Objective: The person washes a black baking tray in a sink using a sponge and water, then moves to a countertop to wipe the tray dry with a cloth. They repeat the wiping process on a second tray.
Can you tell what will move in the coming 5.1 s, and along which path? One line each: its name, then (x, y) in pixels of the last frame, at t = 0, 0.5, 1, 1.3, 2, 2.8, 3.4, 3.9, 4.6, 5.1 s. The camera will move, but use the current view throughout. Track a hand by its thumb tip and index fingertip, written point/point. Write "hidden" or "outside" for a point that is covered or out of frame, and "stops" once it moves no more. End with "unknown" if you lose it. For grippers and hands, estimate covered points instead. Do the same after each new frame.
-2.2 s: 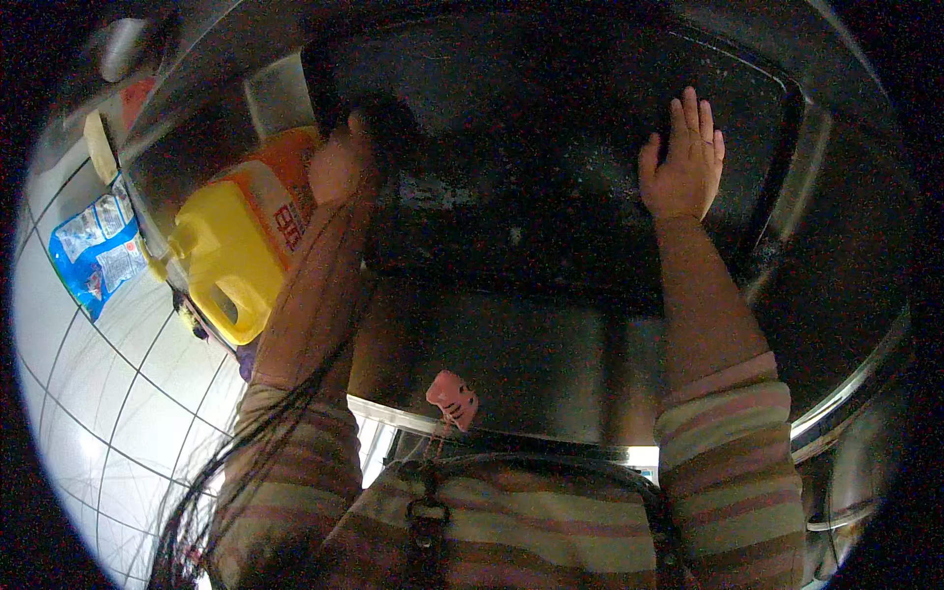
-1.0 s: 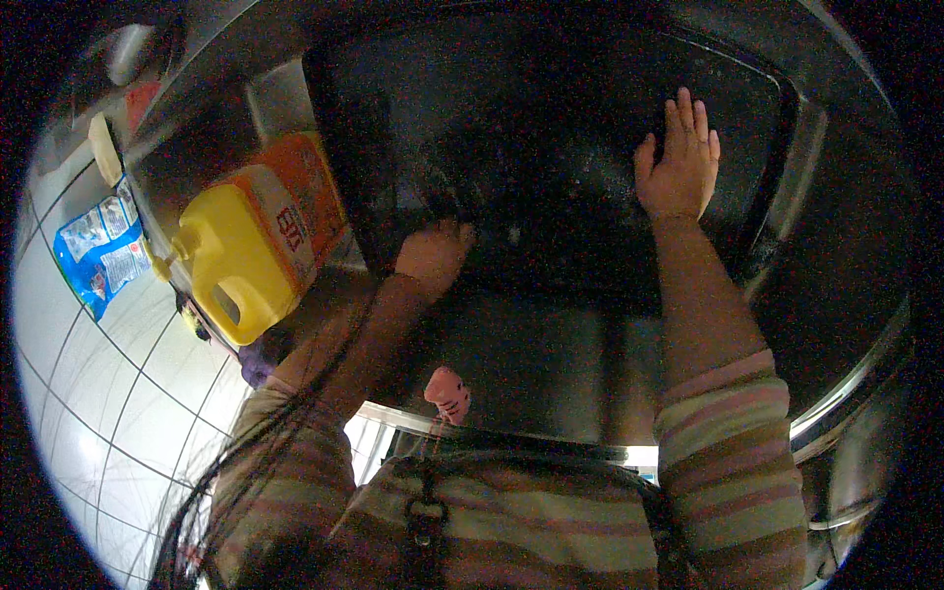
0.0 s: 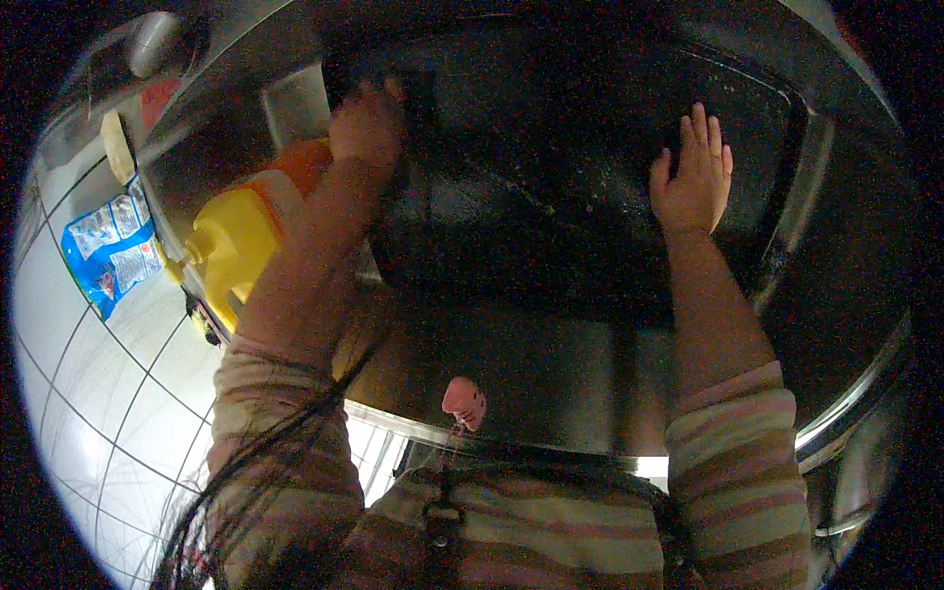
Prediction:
rectangular green scouring sponge: (413, 96) hidden hidden hidden hidden hidden (557, 100) (523, 95) outside outside
metal faucet handle: (152, 44) (152, 44) (152, 44) (152, 44) (152, 44) (152, 44) (152, 44) (152, 44) (152, 44) (169, 17)
left hand: (385, 108)/(386, 90) (366, 65)/(363, 60) (376, 156)/(371, 149) (400, 244)/(396, 240) (488, 284)/(483, 282) (579, 276)/(574, 273) (546, 125)/(540, 113) (528, 112)/(508, 97) outside (397, 251)/(310, 173)
right hand: (670, 147)/(687, 114) (673, 148)/(688, 114) (672, 147)/(687, 113) (670, 143)/(686, 110) (662, 140)/(679, 107) (655, 151)/(671, 117) (660, 150)/(676, 114) (660, 152)/(674, 116) (655, 201)/(676, 167) outside

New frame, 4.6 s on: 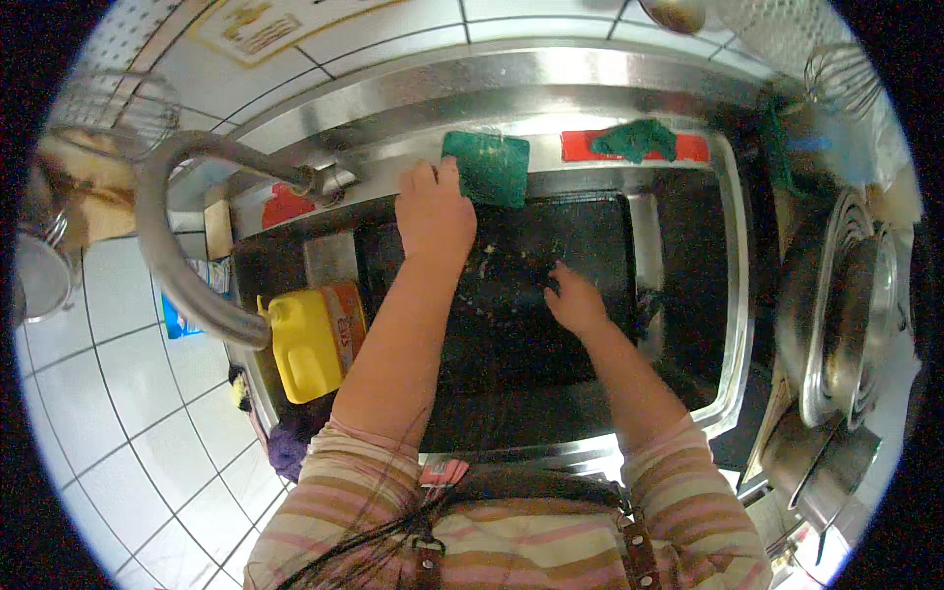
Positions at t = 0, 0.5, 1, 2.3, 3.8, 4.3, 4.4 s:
metal faucet handle: (338, 177) (349, 173) (361, 170) (350, 172) stops
left hand: (454, 196)/(447, 160) (417, 311)/(388, 263) (392, 356)/(360, 324) (453, 304)/(467, 308) (367, 273)/(370, 264) (404, 262)/(417, 266) (399, 274)/(410, 277)
right hand: (550, 291)/(558, 269) (422, 198)/(437, 180) (383, 139)/(395, 134) (447, 303)/(434, 318) (378, 255)/(367, 260) (520, 273)/(522, 266) (546, 281)/(550, 272)

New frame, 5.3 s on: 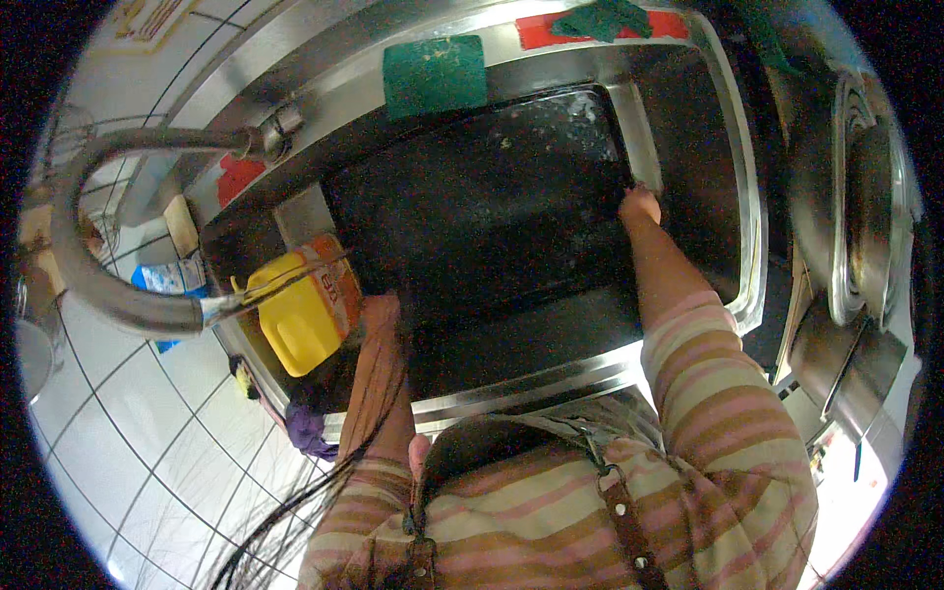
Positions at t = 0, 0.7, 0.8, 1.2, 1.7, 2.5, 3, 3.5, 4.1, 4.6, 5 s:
black baking tray: (484, 209) (515, 216) (522, 218) (523, 265) (484, 323) (462, 328) (526, 271) (556, 227) (561, 210) (543, 194) (531, 196)
left hand: (391, 289)/(378, 288) (366, 281)/(367, 290) (365, 281)/(371, 289) (346, 335)/(350, 343) (282, 423)/(284, 422) (270, 468)/(275, 462) (349, 383)/(352, 383) (381, 312)/(383, 310) (369, 286)/(380, 283) (362, 285)/(389, 289) (349, 280)/(381, 273)
right hand: (626, 188)/(636, 190) (676, 182)/(684, 182) (687, 186)/(695, 184) (692, 216)/(700, 204) (663, 245)/(672, 241) (645, 236)/(649, 227) (734, 215)/(740, 207) (765, 204)/(774, 193) (774, 204)/(781, 205) (747, 191)/(753, 188) (732, 186)/(738, 185)

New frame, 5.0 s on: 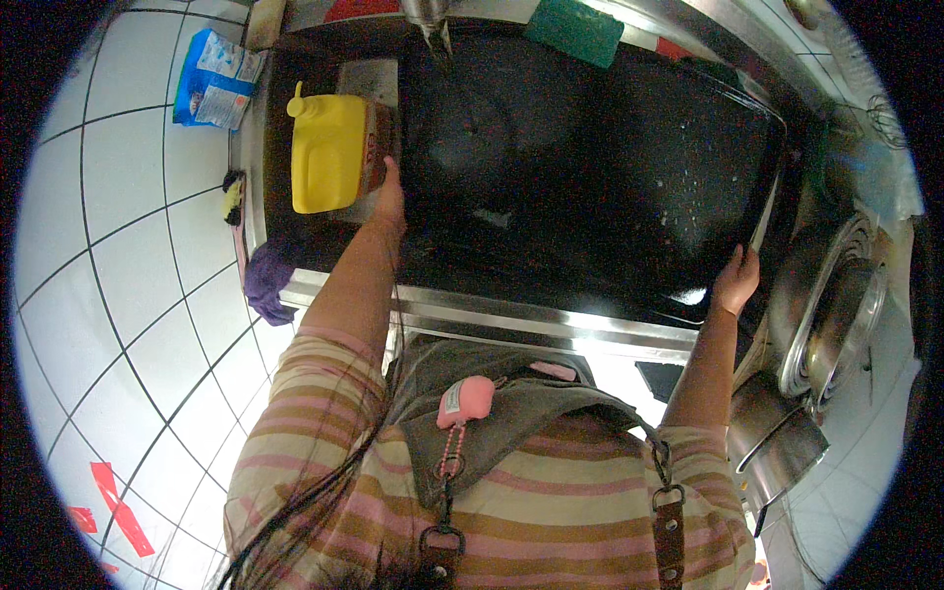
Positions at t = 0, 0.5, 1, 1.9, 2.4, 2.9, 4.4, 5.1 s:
black baking tray: (575, 170) (552, 162) (525, 170) (514, 214) (576, 244) (581, 224) (544, 167) (540, 160)
left hand: (389, 152)/(411, 166) (365, 164)/(367, 173) (334, 176)/(341, 186) (324, 183)/(309, 198) (359, 186)/(346, 206) (385, 188)/(385, 191) (360, 175)/(350, 179) (353, 184)/(349, 185)
right hand: (739, 244)/(743, 247) (704, 225)/(713, 226) (670, 218)/(677, 220) (660, 229)/(666, 226) (724, 262)/(729, 264) (745, 283)/(750, 281) (696, 221)/(687, 219) (681, 220)/(672, 217)

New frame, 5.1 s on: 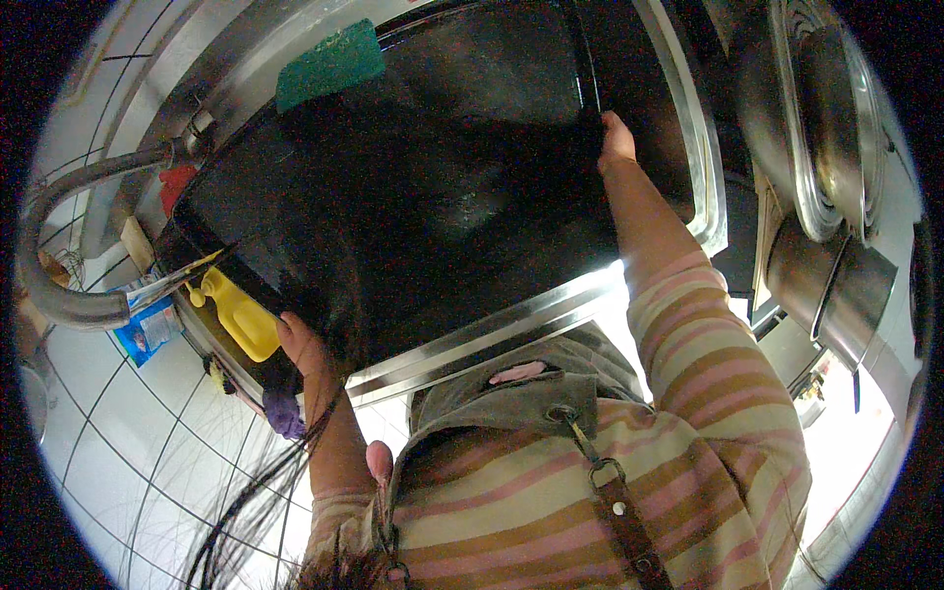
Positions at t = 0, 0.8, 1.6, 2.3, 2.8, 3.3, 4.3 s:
black baking tray: (413, 170) (419, 177) (436, 202) (406, 198) (430, 188) (458, 262) (475, 169)
left hand: (284, 309)/(288, 305) (279, 307)/(292, 307) (264, 322)/(274, 323) (225, 333)/(232, 329) (252, 324)/(259, 322) (286, 369)/(290, 369) (301, 274)/(323, 275)
right hand: (602, 110)/(594, 113) (630, 100)/(624, 106) (673, 97)/(678, 99) (790, 85)/(783, 61) (783, 86)/(776, 71) (776, 150)/(767, 122) (752, 142)/(763, 122)

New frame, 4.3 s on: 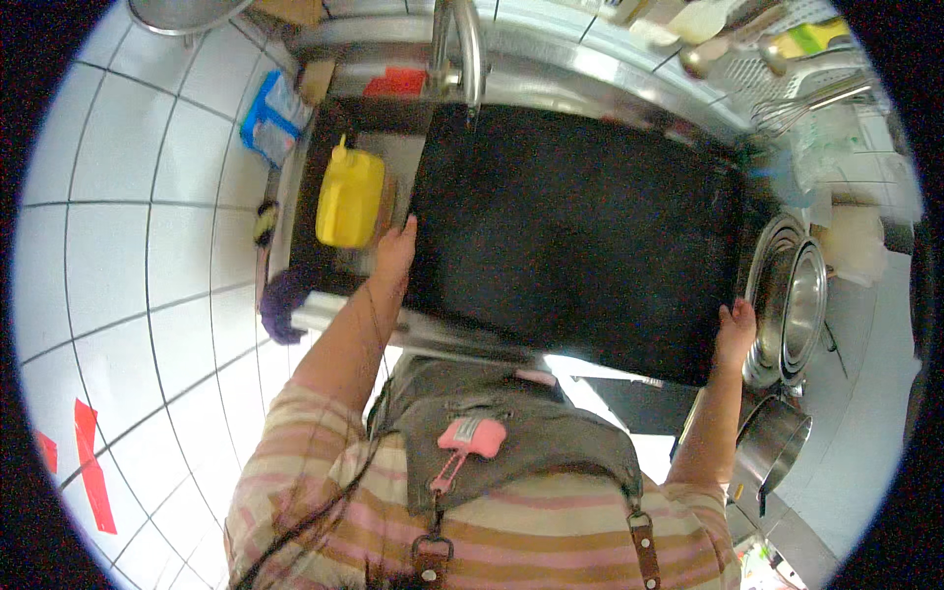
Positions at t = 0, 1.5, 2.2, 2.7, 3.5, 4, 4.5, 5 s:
black baking tray: (575, 236) (514, 209) (498, 212) (504, 234) (561, 295) (611, 340) (667, 395) (681, 400)
left hand: (411, 216)/(410, 233) (354, 204)/(352, 216) (354, 196)/(339, 200) (357, 220)/(346, 219) (375, 262)/(371, 256) (453, 267)/(457, 260) (476, 235)/(487, 241) (503, 262)/(504, 250)
right hand: (723, 305)/(734, 296) (631, 269)/(642, 268) (603, 270)/(616, 268) (620, 277)/(627, 270) (702, 331)/(700, 305) (750, 465)/(763, 435) (724, 564)/(759, 529) (721, 588)/(767, 550)

